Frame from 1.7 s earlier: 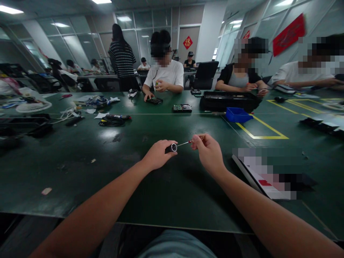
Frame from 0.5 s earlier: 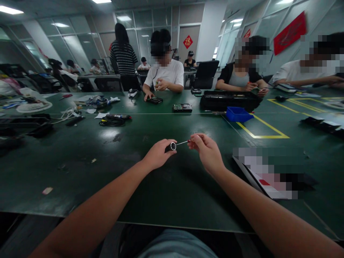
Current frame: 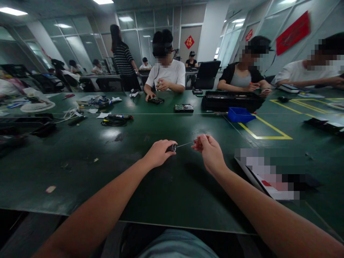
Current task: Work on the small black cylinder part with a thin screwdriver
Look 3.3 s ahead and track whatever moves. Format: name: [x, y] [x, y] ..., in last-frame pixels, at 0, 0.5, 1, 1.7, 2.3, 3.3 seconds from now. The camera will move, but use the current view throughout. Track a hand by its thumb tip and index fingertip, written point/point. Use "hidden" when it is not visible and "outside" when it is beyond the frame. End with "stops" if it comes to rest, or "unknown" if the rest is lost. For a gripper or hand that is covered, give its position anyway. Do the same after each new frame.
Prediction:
small black cylinder with silver rim: [172, 148] [172, 147] [171, 146] [172, 146] [171, 148] [169, 141]
left hand: [175, 153]/[178, 145] [177, 152]/[178, 142] [176, 151]/[176, 145] [177, 152]/[178, 145] [176, 152]/[177, 144] [173, 145]/[174, 137]
right hand: [200, 133]/[197, 138] [196, 134]/[193, 138] [192, 139]/[189, 140] [196, 134]/[193, 137] [201, 133]/[197, 137] [195, 137]/[193, 140]

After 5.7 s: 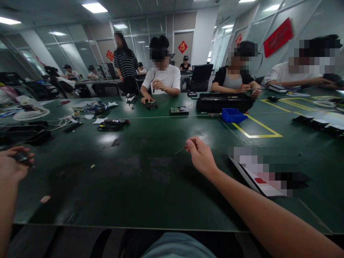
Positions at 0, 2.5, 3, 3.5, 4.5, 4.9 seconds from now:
small black cylinder with silver rim: [21, 158] hidden hidden hidden [160, 142] [170, 151]

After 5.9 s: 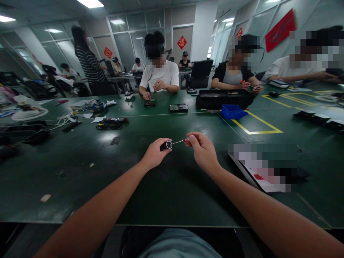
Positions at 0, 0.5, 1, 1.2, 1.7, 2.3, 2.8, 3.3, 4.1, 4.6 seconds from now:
left hand: [170, 150]/[172, 141] [170, 150]/[173, 141] [170, 150]/[173, 141] [170, 150]/[173, 141] [170, 150]/[173, 141] [170, 150]/[173, 142] [172, 149]/[175, 141] [172, 152]/[174, 143] [170, 148]/[171, 140] [172, 150]/[175, 148]
right hand: [190, 135]/[186, 136] [191, 134]/[188, 135] [186, 136]/[190, 147] [184, 137]/[190, 148] [185, 142]/[182, 142] [187, 139]/[183, 138] [194, 132]/[192, 138] [193, 134]/[190, 137] [191, 135]/[188, 136] [189, 138]/[188, 134]

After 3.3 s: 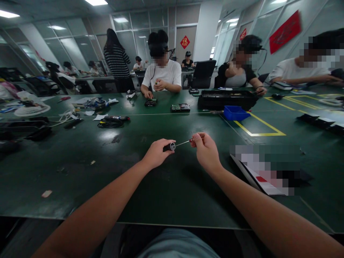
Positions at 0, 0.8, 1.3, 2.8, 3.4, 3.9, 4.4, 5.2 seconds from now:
small black cylinder with silver rim: [169, 147] [168, 144] [169, 150] [131, 136] [40, 146] [45, 142] [50, 138] [169, 140]
left hand: [174, 151]/[176, 142] [172, 147]/[172, 139] [174, 149]/[176, 147] [133, 131]/[135, 129] [41, 138]/[41, 137] unknown
right hand: [195, 134]/[192, 137] [194, 134]/[190, 136] [192, 138]/[191, 134] [184, 146]/[186, 139] [186, 139]/[184, 132] [190, 136]/[184, 137] [186, 137]/[184, 142] [187, 138]/[184, 140]

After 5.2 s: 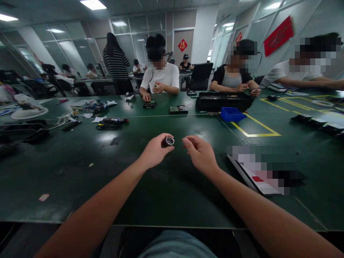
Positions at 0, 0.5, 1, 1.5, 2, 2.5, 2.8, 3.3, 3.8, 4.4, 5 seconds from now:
thin screwdriver with red handle: [184, 147] [186, 149] [183, 142] [185, 141] [182, 144] [183, 143] [184, 144] [187, 140] [188, 141] [184, 143] [185, 144]
right hand: [184, 140]/[182, 142] [185, 140]/[187, 146] [188, 138]/[185, 138] [191, 137]/[188, 136] [184, 140]/[191, 149] [186, 143]/[183, 141] [189, 139]/[184, 138] [193, 134]/[188, 136] [194, 134]/[190, 137] [185, 139]/[187, 143] [189, 138]/[185, 137]

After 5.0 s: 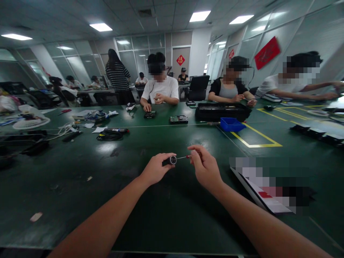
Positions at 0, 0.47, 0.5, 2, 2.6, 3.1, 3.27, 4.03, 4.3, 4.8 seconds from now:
right hand: [192, 151]/[188, 149] [191, 151]/[187, 151] [191, 151]/[186, 152] [194, 145]/[191, 151] [193, 148]/[190, 150] [186, 152]/[190, 158] [186, 153]/[192, 160] [193, 148]/[188, 150] [194, 150]/[190, 146] [192, 148]/[189, 151]

